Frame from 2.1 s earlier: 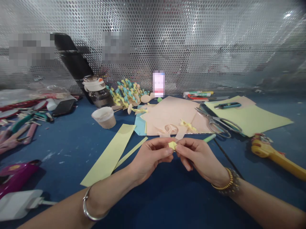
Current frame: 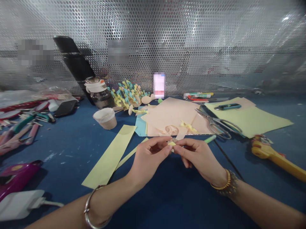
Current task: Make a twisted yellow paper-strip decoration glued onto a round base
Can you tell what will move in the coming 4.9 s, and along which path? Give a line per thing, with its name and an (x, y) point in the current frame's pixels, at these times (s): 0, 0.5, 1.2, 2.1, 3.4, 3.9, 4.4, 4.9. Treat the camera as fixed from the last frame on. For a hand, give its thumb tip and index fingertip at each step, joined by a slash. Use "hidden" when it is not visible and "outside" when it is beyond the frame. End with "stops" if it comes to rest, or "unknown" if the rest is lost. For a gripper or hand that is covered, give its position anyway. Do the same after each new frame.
left hand: (173, 147)/(172, 140) (173, 147)/(172, 145) (172, 146)/(172, 144) (173, 147)/(172, 147) (170, 144)/(171, 149) (171, 144)/(171, 147) (171, 145)/(172, 149) (171, 143)/(172, 145)

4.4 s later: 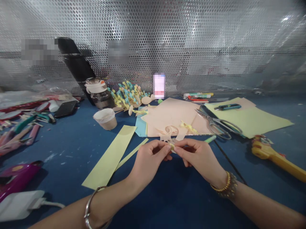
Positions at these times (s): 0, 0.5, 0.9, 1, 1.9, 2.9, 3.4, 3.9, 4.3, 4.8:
left hand: (171, 145)/(172, 149) (171, 144)/(172, 146) (172, 145)/(172, 145) (171, 144)/(171, 146) (171, 145)/(172, 149) (171, 145)/(172, 149) (169, 142)/(170, 147) (169, 142)/(169, 147) (172, 146)/(171, 141) (172, 147)/(172, 139)
right hand: (174, 148)/(173, 150) (173, 147)/(169, 149) (174, 146)/(170, 149) (174, 146)/(170, 149) (174, 145)/(171, 149) (174, 147)/(172, 151) (174, 144)/(173, 151) (174, 146)/(174, 154) (173, 149)/(171, 153) (174, 139)/(174, 146)

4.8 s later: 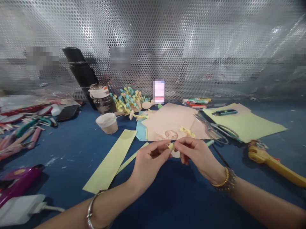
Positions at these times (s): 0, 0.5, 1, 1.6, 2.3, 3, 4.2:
small folded yellow paper star: (171, 146) (175, 150) (175, 152) (174, 152) (174, 153) (174, 154) (174, 152)
left hand: (171, 151)/(171, 143) (174, 156)/(176, 147) (173, 156)/(176, 149) (173, 152)/(174, 150) (173, 150)/(174, 150) (174, 151)/(175, 151) (174, 149)/(178, 153)
right hand: (174, 143)/(174, 150) (178, 147)/(179, 156) (178, 150)/(178, 158) (177, 154)/(175, 154) (178, 154)/(174, 151) stops

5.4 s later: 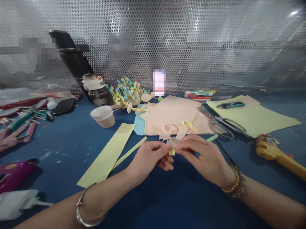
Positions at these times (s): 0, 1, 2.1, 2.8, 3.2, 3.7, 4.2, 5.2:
left hand: (173, 143)/(172, 156) (173, 145)/(172, 144) (174, 146)/(173, 146) (172, 146)/(172, 144) (173, 147)/(172, 145) (173, 147)/(173, 145) (173, 147)/(174, 145) (173, 147)/(171, 144)
right hand: (179, 150)/(177, 152) (179, 147)/(174, 145) (180, 149)/(176, 150) (180, 148)/(176, 147) (179, 149)/(176, 148) (180, 149)/(176, 149) (181, 150)/(178, 151) (180, 149)/(176, 148)

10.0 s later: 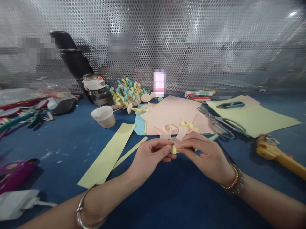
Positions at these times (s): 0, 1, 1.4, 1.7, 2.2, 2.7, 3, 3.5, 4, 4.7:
left hand: (174, 146)/(174, 145) (174, 147)/(173, 144) (173, 146)/(170, 137) (175, 147)/(170, 137) (175, 147)/(172, 144) (175, 148)/(174, 147) stops

